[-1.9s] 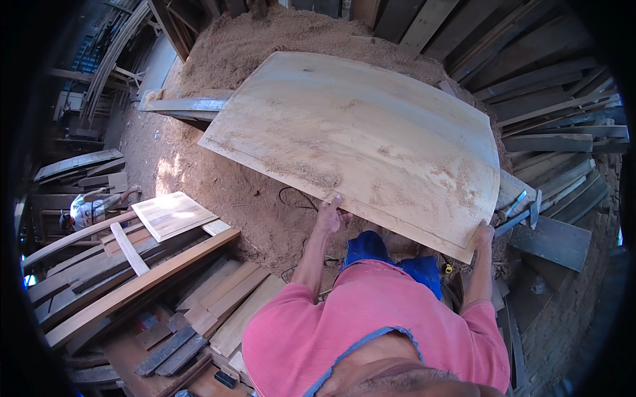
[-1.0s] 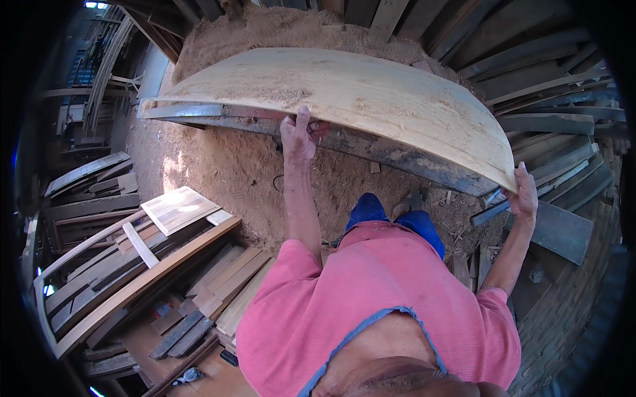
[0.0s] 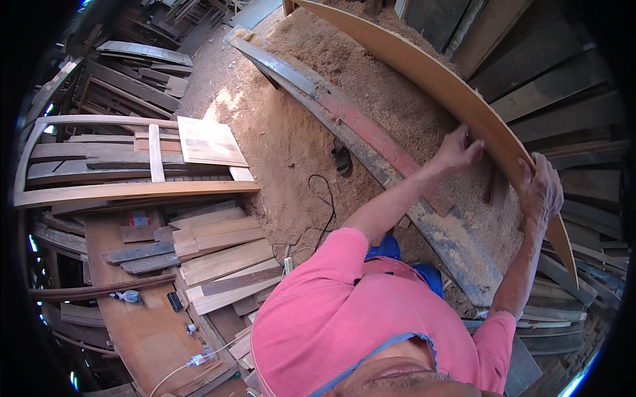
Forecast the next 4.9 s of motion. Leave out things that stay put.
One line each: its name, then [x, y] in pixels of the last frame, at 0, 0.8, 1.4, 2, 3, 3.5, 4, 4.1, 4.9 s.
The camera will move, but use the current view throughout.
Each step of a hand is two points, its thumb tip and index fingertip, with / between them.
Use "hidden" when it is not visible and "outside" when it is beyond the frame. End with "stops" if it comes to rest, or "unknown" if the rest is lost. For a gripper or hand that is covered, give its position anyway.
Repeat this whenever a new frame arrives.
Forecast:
large wooden panel: [467, 107] [488, 97] [484, 95] [474, 91] [489, 95] [476, 87] [460, 84] [473, 90] [438, 144]
long red and silver straightedge: [343, 111] [327, 127] [305, 150] [296, 157] [325, 118] [357, 100] [357, 94] [364, 94] [295, 61]
left hand: [482, 146]/[476, 136] [407, 203]/[413, 193] [371, 241]/[372, 231] [354, 254]/[353, 241] [406, 214]/[422, 191] [444, 166]/[453, 146] [452, 141]/[448, 127] [450, 126]/[443, 114] [403, 128]/[402, 119]
right hand: [527, 161]/[536, 157] [560, 139]/[569, 135] [563, 142]/[572, 135] [563, 148]/[573, 141] [567, 146]/[575, 141] [575, 150]/[584, 151] [569, 153]/[577, 150] [566, 150]/[575, 148] [536, 222]/[539, 218]

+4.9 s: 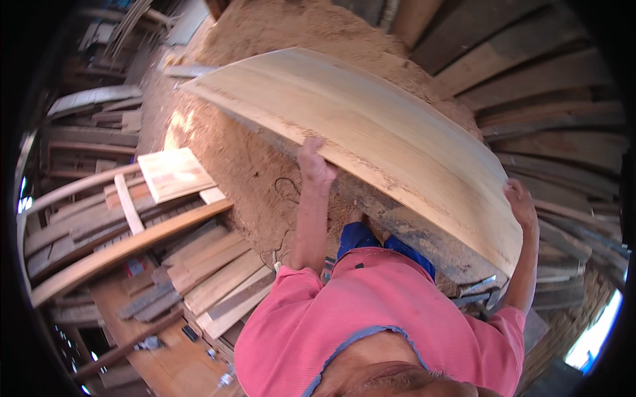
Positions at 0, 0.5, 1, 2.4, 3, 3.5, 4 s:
large wooden panel: [373, 139] [364, 158] [369, 173] [344, 171] [337, 160] [323, 164] [327, 187]
left hand: [324, 136]/[326, 122] [308, 188]/[308, 169] [301, 208]/[299, 194] [263, 175]/[252, 173] [244, 107]/[232, 103] [230, 82]/[230, 81] [212, 108]/[209, 112]
right hand: [506, 198]/[511, 190] [500, 225]/[502, 231] [484, 241]/[483, 248] [429, 281]/[426, 284] [411, 297]/[406, 304] [427, 313]/[422, 320] [448, 317]/[450, 327]

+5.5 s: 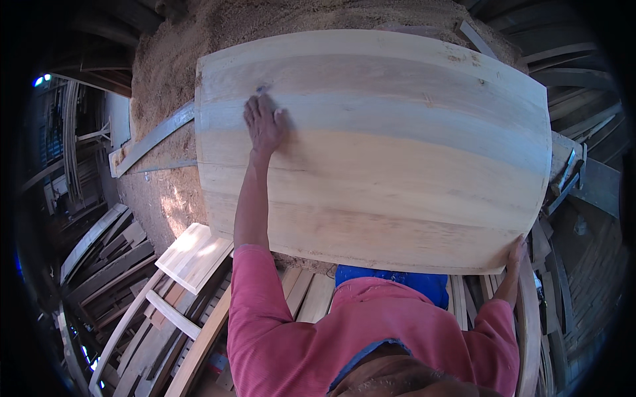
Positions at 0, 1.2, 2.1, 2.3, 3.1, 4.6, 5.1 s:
large wooden panel: [373, 149] [390, 177] [336, 174] [355, 166] [359, 158] [353, 160] [367, 168]
left hand: [279, 112]/[260, 98] [325, 80]/[314, 72] [300, 90]/[282, 76] [295, 89]/[279, 75] [288, 73]/[271, 57] [364, 170]/[347, 146] [447, 148]/[442, 117]
right hand: [522, 233]/[520, 240] [523, 231]/[523, 234] [513, 227]/[513, 230] [512, 223]/[513, 226] [486, 240]/[487, 244] [458, 233]/[450, 234] [473, 191]/[463, 191]

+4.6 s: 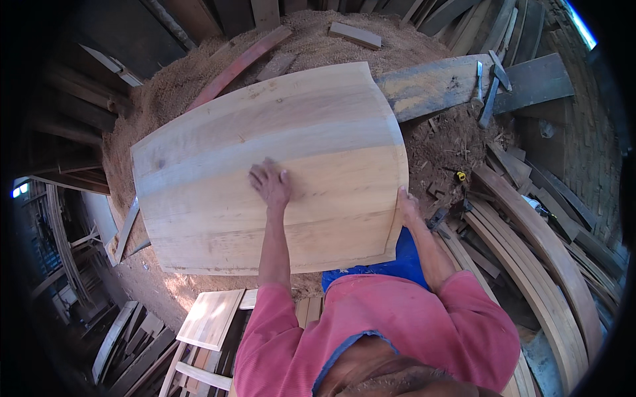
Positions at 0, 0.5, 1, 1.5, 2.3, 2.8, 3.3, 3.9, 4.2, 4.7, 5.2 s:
large wooden panel: [273, 169] [287, 164] [280, 173] [285, 158] [281, 156] [277, 154] [270, 169] [272, 154] [277, 147] [274, 154] [279, 146]
left hand: [285, 172]/[264, 160] [338, 122]/[322, 102] [346, 132]/[331, 109] [337, 123]/[323, 100] [339, 126]/[326, 104] [391, 294]/[384, 288] [255, 365]/[254, 357] [340, 118]/[333, 111] [337, 123]/[331, 117] [318, 135]/[305, 124] [340, 108]/[330, 94]
right hand: [401, 188]/[398, 194] [390, 144]/[384, 150] [399, 160]/[391, 167] [391, 154]/[382, 159] [352, 100]/[357, 79] [352, 97]/[356, 77] [353, 95]/[356, 75] [376, 100]/[370, 81] [393, 139]/[399, 141] [389, 145]/[382, 155] [395, 158]/[387, 167]

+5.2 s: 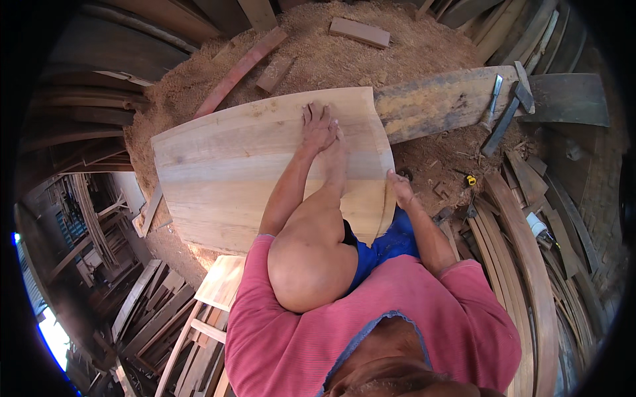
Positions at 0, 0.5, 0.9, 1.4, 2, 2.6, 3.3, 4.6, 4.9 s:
wooden-handled chisel: [493, 101] [494, 95] [448, 94] [342, 58] [357, 66] [361, 73] [361, 73] [347, 94] [350, 92]
dark hammer: [510, 111] [510, 111] [510, 111] [509, 110] [510, 102] [528, 124] [523, 135] [457, 100] [396, 65]
left hand: [334, 122]/[327, 104] [328, 129]/[326, 109] [351, 90]/[363, 62] [351, 76]/[347, 57] [376, 79]/[369, 63] [380, 84]/[370, 74] [380, 82]/[370, 72] [367, 102]/[359, 95] [370, 99]/[362, 90]
right hand: [390, 171]/[382, 176] [485, 108]/[498, 103] [446, 106]/[453, 92] [495, 109]/[517, 111] [486, 136]/[484, 135] [467, 115]/[485, 98] [466, 129]/[484, 111] [377, 113]/[378, 94] [391, 95]/[402, 80]

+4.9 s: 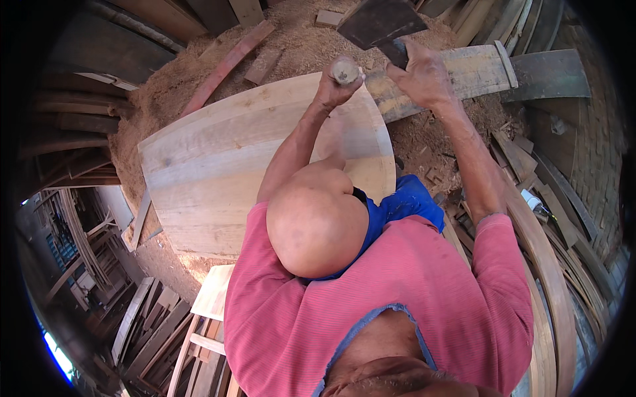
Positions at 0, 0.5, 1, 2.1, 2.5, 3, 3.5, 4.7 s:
wooden-handled chisel: [344, 72] [330, 42] [330, 42] [357, 60] [355, 74] [351, 75] [389, 48] [388, 63]
dark hammer: [390, 42] [459, 80] [457, 86] [491, 72] [396, 66] [390, 62] [460, 77] [469, 86]
left hand: [365, 78]/[356, 69] [355, 40]/[345, 40] [351, 41]/[341, 38] [376, 67]/[365, 60] [376, 75]/[367, 67] [372, 79]/[365, 70] [402, 61]/[396, 48] [412, 65]/[412, 57]
right hand: [390, 65]/[399, 51] [428, 87]/[435, 86] [430, 95]/[438, 95] [460, 65]/[468, 69] [400, 81]/[407, 69] [394, 77]/[400, 66] [437, 81]/[441, 87] [461, 75]/[460, 80]

